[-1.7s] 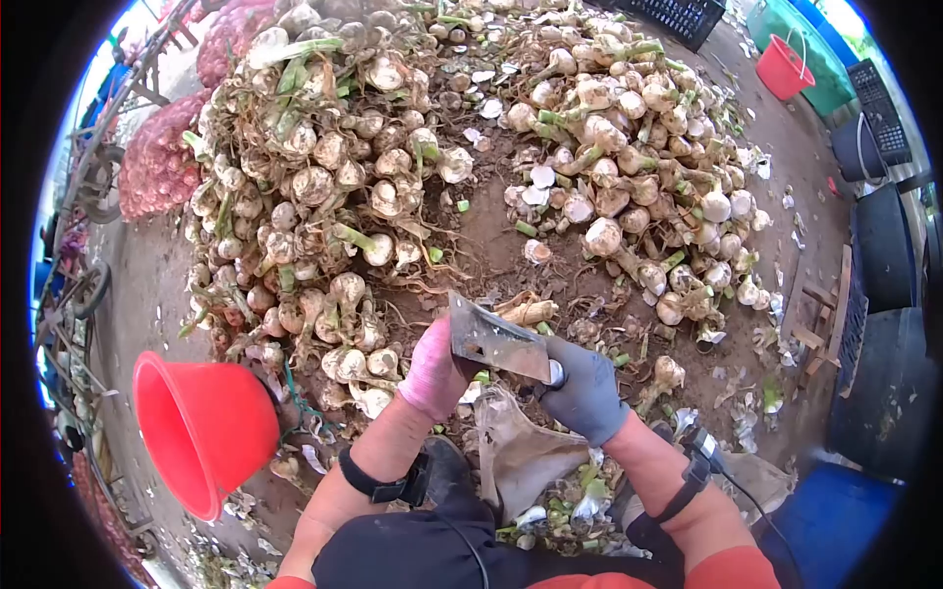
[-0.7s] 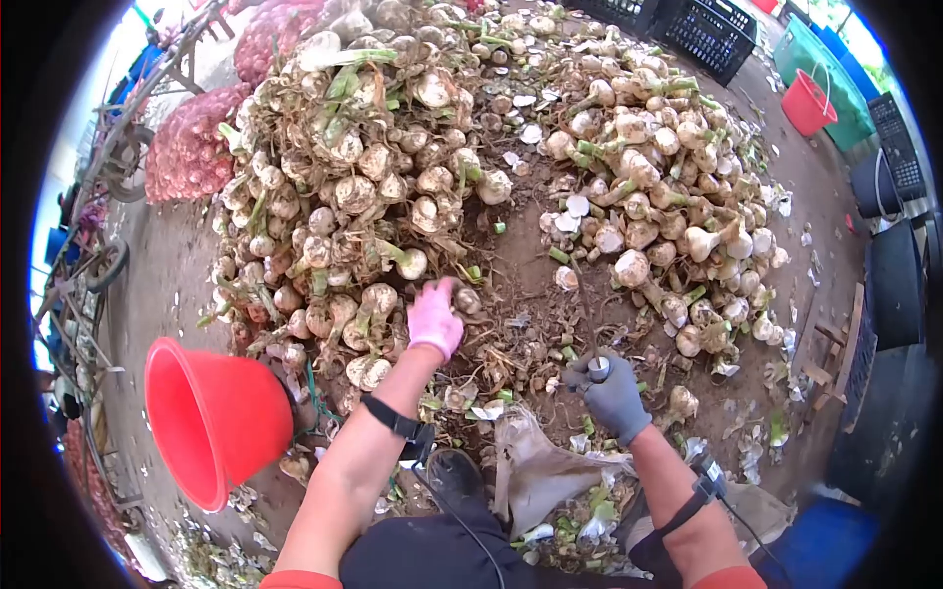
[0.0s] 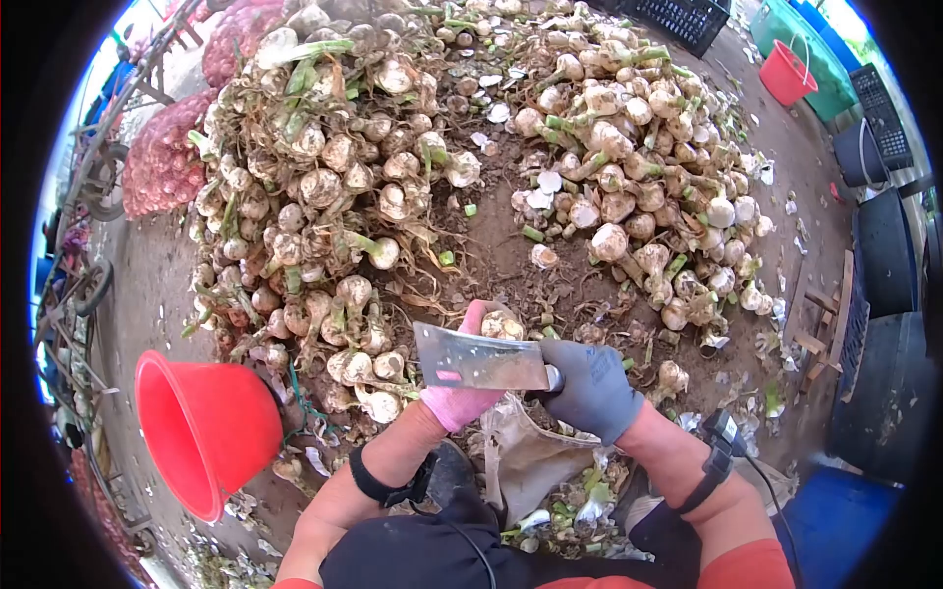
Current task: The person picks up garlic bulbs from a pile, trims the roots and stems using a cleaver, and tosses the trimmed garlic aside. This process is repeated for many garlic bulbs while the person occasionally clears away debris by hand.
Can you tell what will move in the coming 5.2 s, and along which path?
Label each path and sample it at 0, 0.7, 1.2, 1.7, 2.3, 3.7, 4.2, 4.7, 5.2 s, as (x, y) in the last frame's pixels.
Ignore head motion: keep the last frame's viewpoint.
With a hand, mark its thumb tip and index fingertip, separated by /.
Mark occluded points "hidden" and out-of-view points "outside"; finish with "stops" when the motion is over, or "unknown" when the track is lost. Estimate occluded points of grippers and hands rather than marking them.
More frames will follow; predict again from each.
steel cleaver: (483, 361) (590, 318) (591, 309) (505, 343) (486, 383) (571, 325) (488, 326) (473, 385) (566, 296)
garlic bulb with green stem: (383, 253) (382, 255) (381, 257) (511, 315) (506, 339) (625, 214) (641, 235) stops
garlic bulb with thick stem: hidden hidden hidden hidden hidden hidden (485, 311) (488, 339) (480, 321)
left hand: (524, 366)/(508, 318) (398, 254)/(396, 237) (425, 289)/(406, 270) (517, 364)/(504, 300) (534, 381)/(508, 322) (393, 300)/(356, 260) (487, 356)/(476, 289) (523, 385)/(492, 316) (513, 346)/(472, 287)
right hand: (539, 381)/(539, 362) (570, 363)/(573, 355) (576, 365)/(581, 357) (551, 388)/(546, 357) (539, 385)/(542, 372) (551, 360)/(555, 354) (532, 368)/(534, 348) (530, 382)/(537, 369) (574, 351)/(580, 341)

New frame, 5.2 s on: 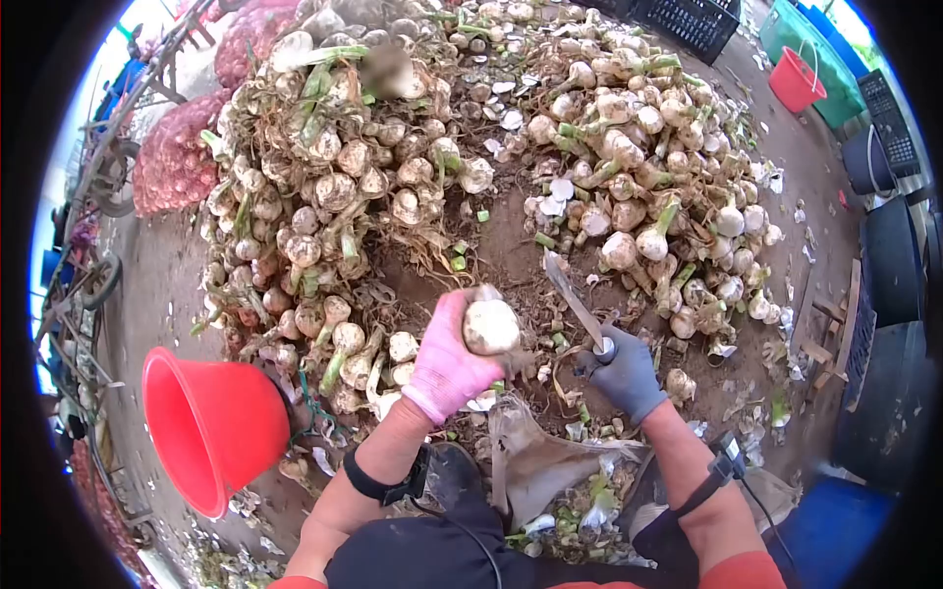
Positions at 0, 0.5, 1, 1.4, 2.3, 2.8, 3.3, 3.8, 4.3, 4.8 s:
steel cleaver: (576, 303) (511, 343) (591, 322) (597, 336) (562, 305) (494, 376) (580, 306) (577, 306) (583, 324) (498, 341)
garlic bulb with thick stem: (491, 327) (464, 344) (638, 159) (690, 224) hidden hidden hidden hidden hidden hidden
muddy garlic bulb: (402, 346) (402, 346) (459, 339) (498, 334) (560, 437) (508, 342) (496, 332) (469, 330) (675, 226) hidden
garlic bulb with long stem: hidden hidden hidden (411, 344) (411, 344) (411, 344) (411, 344) (411, 344) (410, 341) (471, 341)
left hand: (524, 352)/(485, 293) (457, 321)/(479, 319) (514, 331)/(510, 264) (501, 354)/(498, 318) (549, 426)/(549, 368) (532, 379)/(512, 320) (524, 355)/(499, 308) (474, 332)/(495, 324) (436, 357)/(413, 320) (511, 358)/(503, 326)
right hand: (583, 358)/(589, 347) (541, 381)/(544, 356) (572, 372)/(575, 368) (568, 373)/(577, 368) (575, 346)/(577, 332) (543, 399)/(546, 380) (588, 359)/(593, 342) (576, 357)/(582, 352) (560, 369)/(566, 364) (532, 376)/(539, 356)

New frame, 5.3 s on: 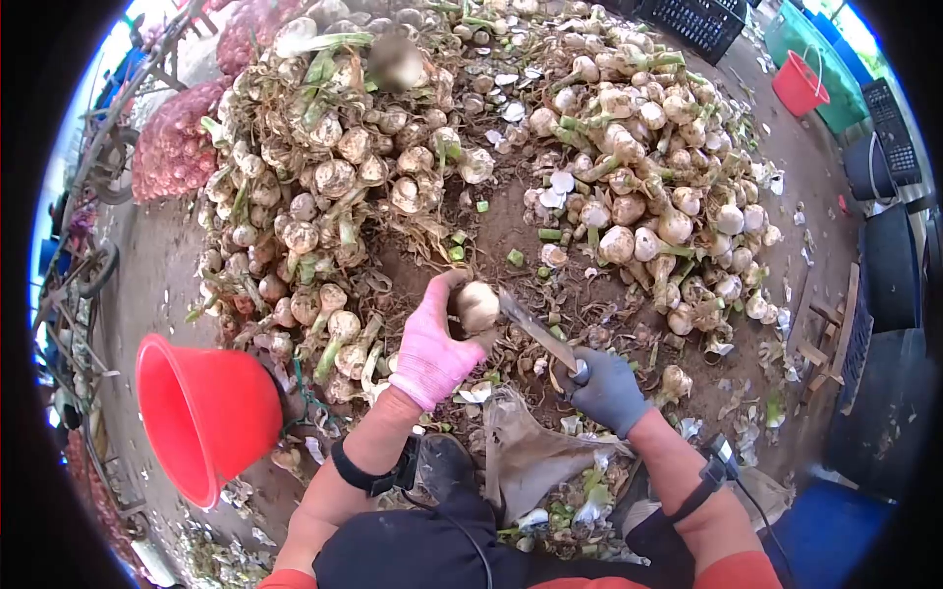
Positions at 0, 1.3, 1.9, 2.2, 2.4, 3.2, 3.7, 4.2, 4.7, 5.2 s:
steel cleaver: (538, 331) (596, 321) (553, 308) (476, 348) (465, 372) (553, 315) (621, 292) (669, 343) (799, 217) (609, 251)
garlic bulb with long stem: (476, 305) (553, 284) hidden hidden hidden hidden hidden hidden hidden hidden
garlic bulb: (404, 364) (404, 364) (456, 323) (497, 322) (495, 330) (470, 301) (466, 320) hidden hidden hidden
left hand: (494, 329)/(475, 284) (556, 337)/(529, 266) (458, 352)/(448, 309) (510, 362)/(495, 290) (523, 373)/(494, 294) (502, 319)/(478, 286) (468, 321)/(489, 316) (555, 266)/(546, 230) (349, 389)/(333, 373) (421, 372)/(401, 352)
right hand: (565, 378)/(569, 364) (594, 359)/(590, 349) (555, 373)/(562, 360) (533, 389)/(530, 360) (530, 396)/(530, 374) (562, 367)/(565, 343) (605, 336)/(609, 330) (666, 387)/(674, 371) (741, 248)/(745, 235) (580, 310)/(585, 277)

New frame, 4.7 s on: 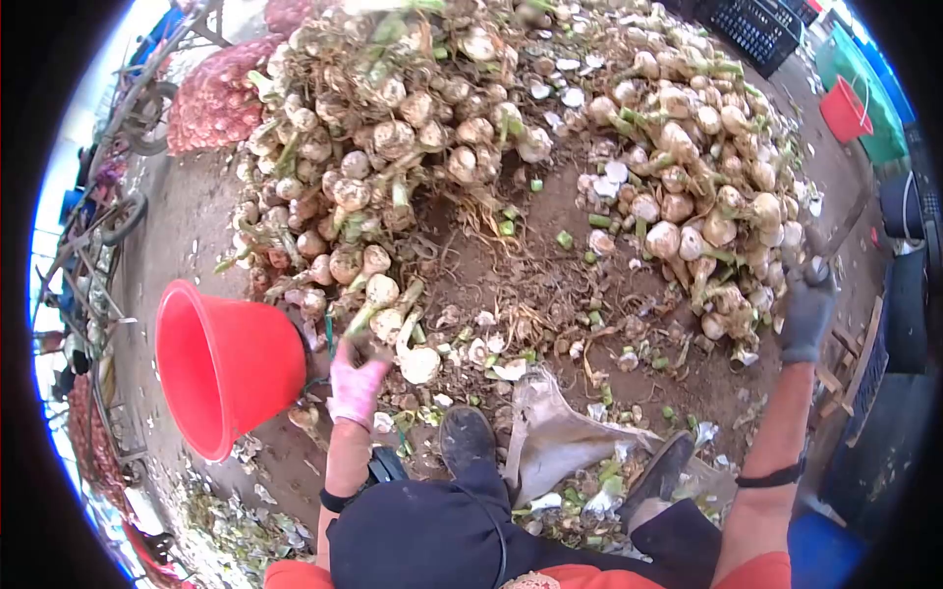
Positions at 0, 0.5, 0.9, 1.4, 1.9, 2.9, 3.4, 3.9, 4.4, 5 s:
steel cleaver: (837, 240) (662, 245) (697, 250) (724, 228) (694, 274) (575, 284) (559, 266) (496, 346) (590, 277) (537, 343)
large garlic bulb with green stem: (382, 290) hidden hidden hidden hidden (549, 266) (525, 302) (527, 309) (553, 370) (472, 277)
left hand: (384, 353)/(368, 335) (457, 343)/(438, 321) (546, 218)/(531, 174) (191, 63)/(206, 43) (399, 338)/(374, 307) (504, 329)/(500, 263) (547, 341)/(533, 283) (547, 356)/(532, 295) (573, 399)/(568, 333) (486, 288)/(496, 275)
right hand: (781, 260)/(786, 249) (629, 297)/(636, 267) (658, 294)/(665, 265) (694, 276)/(689, 277) (666, 314)/(666, 311) (572, 321)/(582, 320) (575, 346)/(585, 323) (566, 379)/(562, 344) (612, 327)/(616, 314) (557, 368)/(570, 345)

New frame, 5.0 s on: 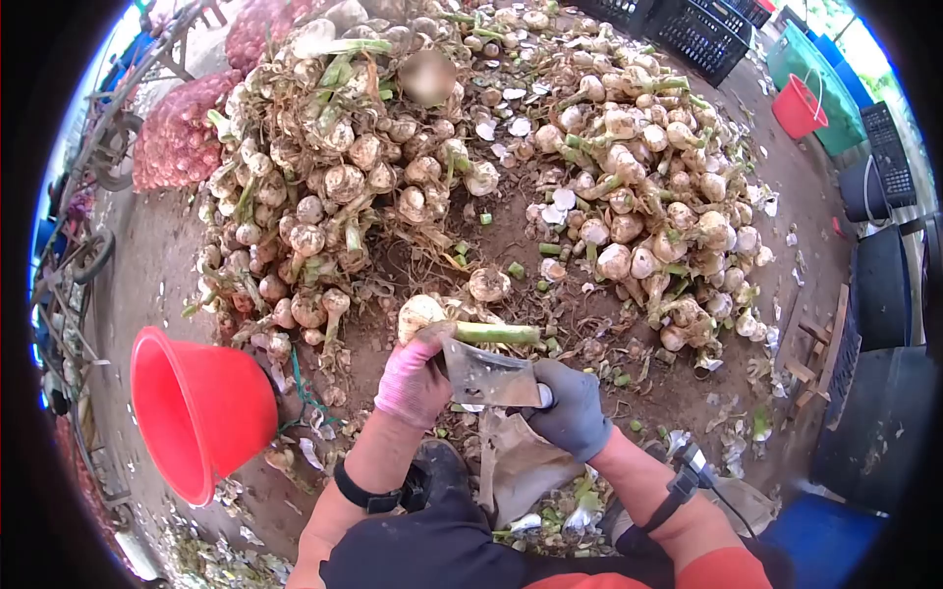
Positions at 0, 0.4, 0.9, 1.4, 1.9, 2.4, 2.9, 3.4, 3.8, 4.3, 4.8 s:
steel cleaver: (492, 375) (599, 329) (580, 313) (491, 352) (460, 399) (560, 306) (501, 386) (577, 350) (560, 335) (525, 350) (548, 382)
large garlic bulb with green stem: (423, 320) (412, 319) (707, 230) (707, 230) (707, 230) (707, 230) (707, 230) hidden hidden hidden hidden
garlic bulb with bent stem: (489, 284) (489, 284) (488, 289) (476, 322) (480, 352) (491, 346) (458, 321) (591, 209) hidden hidden hidden
white garlic bulb: hidden hidden hidden hidden hidden hidden hidden hidden (454, 340) (460, 372) (451, 326)
left hand: (438, 327)/(448, 313) (423, 316)/(433, 308) (490, 311)/(482, 270) (493, 358)/(470, 305) (513, 400)/(486, 326) (519, 367)/(490, 318) (479, 356)/(462, 310) (507, 325)/(476, 243) (467, 355)/(447, 320) (487, 396)/(470, 344) (488, 358)/(444, 292)
right hand: (515, 398)/(525, 375) (573, 358)/(579, 356) (555, 365)/(567, 364) (538, 382)/(543, 364) (528, 394)/(528, 378) (577, 351)/(583, 334) (529, 399)/(533, 378) (554, 377)/(564, 373) (544, 379)/(558, 379) (534, 386)/(544, 377) (545, 406)/(546, 395)

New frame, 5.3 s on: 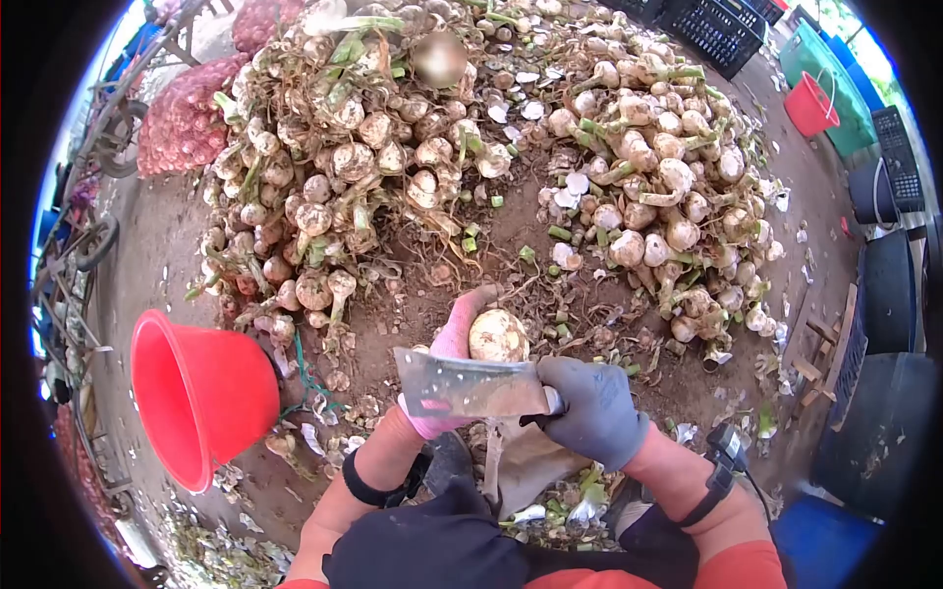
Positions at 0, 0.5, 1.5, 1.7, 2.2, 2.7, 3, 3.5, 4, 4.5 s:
steel cleaver: (471, 387) (598, 297) (510, 369) (561, 313) (506, 340) (477, 404) (573, 309) (568, 299) (463, 353) (569, 291)
white garlic bulb: (498, 337) (513, 350) hidden hidden hidden hidden hidden hidden hidden hidden
small garlic bulb with green stem: (420, 361) (420, 361) (468, 356) (459, 351) (468, 337) (496, 358) (482, 331) hidden hidden hidden
muddy garlic bulb: hidden hidden hidden hidden hidden hidden hidden (346, 234) (476, 319) (494, 373)
left hand: (532, 384)/(498, 295) (544, 390)/(522, 325) (482, 372)/(487, 335) (482, 368)/(478, 323) (507, 356)/(482, 299) (520, 393)/(500, 339) (520, 358)/(496, 305) (365, 246)/(334, 212) (504, 365)/(478, 291) (521, 385)/(489, 332)
right hand: (536, 401)/(541, 379) (597, 339)/(602, 328) (541, 381)/(539, 358) (560, 366)/(562, 356) (536, 387)/(545, 368) (532, 387)/(532, 372) (572, 359)/(576, 346) (548, 356)/(558, 355) (525, 383)/(524, 363) (575, 335)/(580, 322)

